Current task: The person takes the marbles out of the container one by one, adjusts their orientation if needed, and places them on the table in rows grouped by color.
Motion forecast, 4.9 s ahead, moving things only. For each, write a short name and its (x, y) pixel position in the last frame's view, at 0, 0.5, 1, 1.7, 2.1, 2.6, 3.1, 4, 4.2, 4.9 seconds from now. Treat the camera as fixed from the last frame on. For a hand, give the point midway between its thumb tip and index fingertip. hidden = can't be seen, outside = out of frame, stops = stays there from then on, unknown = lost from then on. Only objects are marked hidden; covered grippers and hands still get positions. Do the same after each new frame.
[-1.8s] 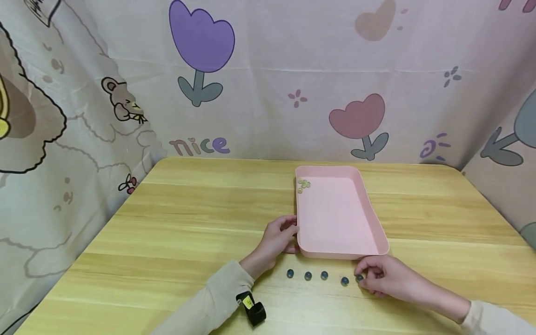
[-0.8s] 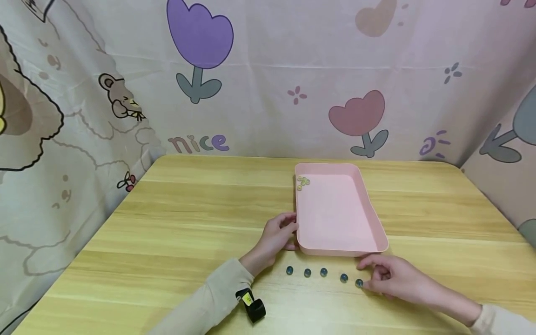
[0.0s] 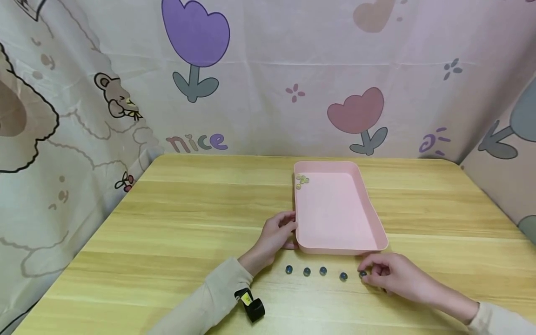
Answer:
right hand: (357, 280) (357, 279) (360, 280) (376, 275) (369, 235) (333, 187) (311, 167) (297, 172) (297, 173) (296, 181)

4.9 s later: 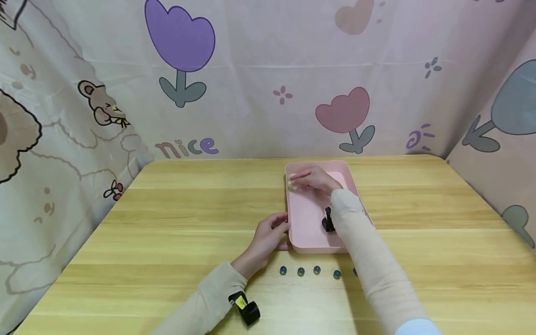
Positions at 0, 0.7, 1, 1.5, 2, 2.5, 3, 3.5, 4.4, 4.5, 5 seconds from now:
yellow glass marble: (291, 187) (290, 187) (291, 187) (291, 185) (292, 178) (294, 171) (296, 161) (303, 164) (298, 182) (298, 186) (296, 204)
right hand: (287, 182) (285, 188) (285, 188) (286, 186) (288, 179) (290, 172) (292, 163) (299, 168) (294, 186) (294, 190) (292, 207)

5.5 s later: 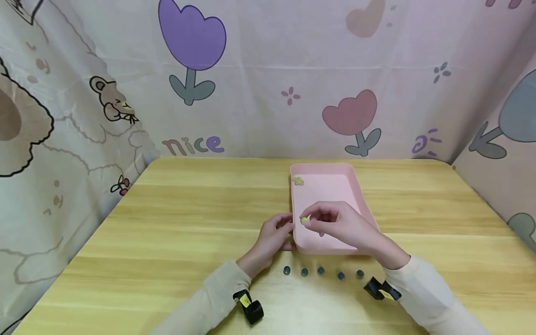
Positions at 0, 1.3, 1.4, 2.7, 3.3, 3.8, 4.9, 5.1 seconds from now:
yellow glass marble: (304, 221) (291, 282) (290, 291) (287, 294) stops
right hand: (299, 224) (286, 291) (286, 297) (280, 301) (281, 302) (287, 302) (301, 250) (302, 238)

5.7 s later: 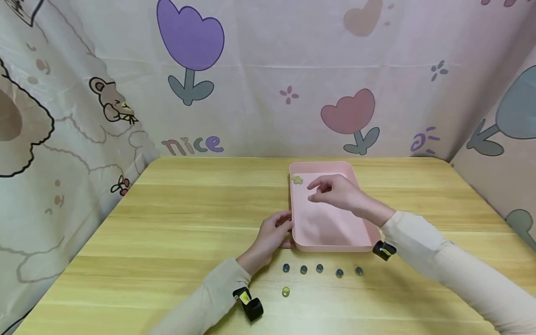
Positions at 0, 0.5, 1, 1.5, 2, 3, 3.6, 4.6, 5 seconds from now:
yellow glass marble: (301, 181) (301, 181) (301, 181) (299, 179) (300, 178) (300, 178) (300, 177) (298, 158) (299, 153)
right hand: (305, 196) (297, 168) (296, 173) (296, 182) (296, 182) (297, 181) (296, 179) (295, 158) (295, 154)

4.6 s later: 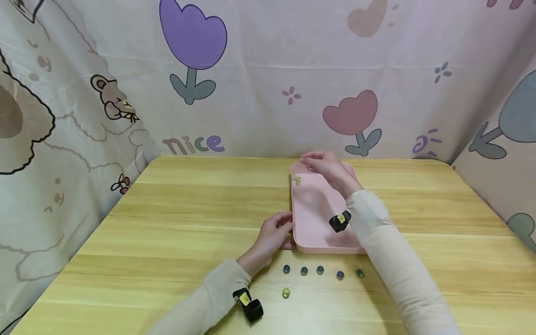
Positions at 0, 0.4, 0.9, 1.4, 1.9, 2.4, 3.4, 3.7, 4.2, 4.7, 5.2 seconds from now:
yellow glass marble: (301, 159) (302, 154) (309, 161) (311, 164) (313, 170) (316, 179) (323, 196) (316, 211) (311, 240) (307, 282) (303, 295)
right hand: (296, 159) (298, 155) (304, 163) (306, 167) (308, 173) (311, 184) (318, 200) (312, 214) (307, 243) (303, 291) (299, 301)

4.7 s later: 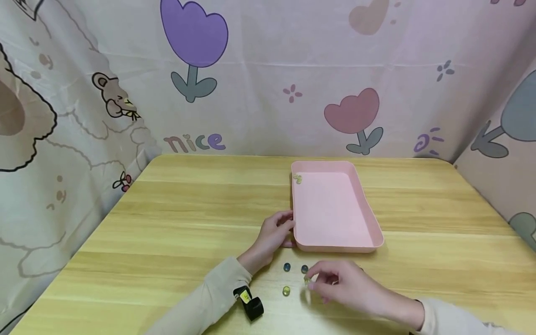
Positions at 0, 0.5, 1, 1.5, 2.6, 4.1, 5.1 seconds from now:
yellow glass marble: (307, 280) (303, 293) (304, 293) (304, 293) (305, 293) hidden (305, 292)
right hand: (304, 289) (300, 299) (299, 298) (297, 297) (305, 301) (286, 307) (299, 297)

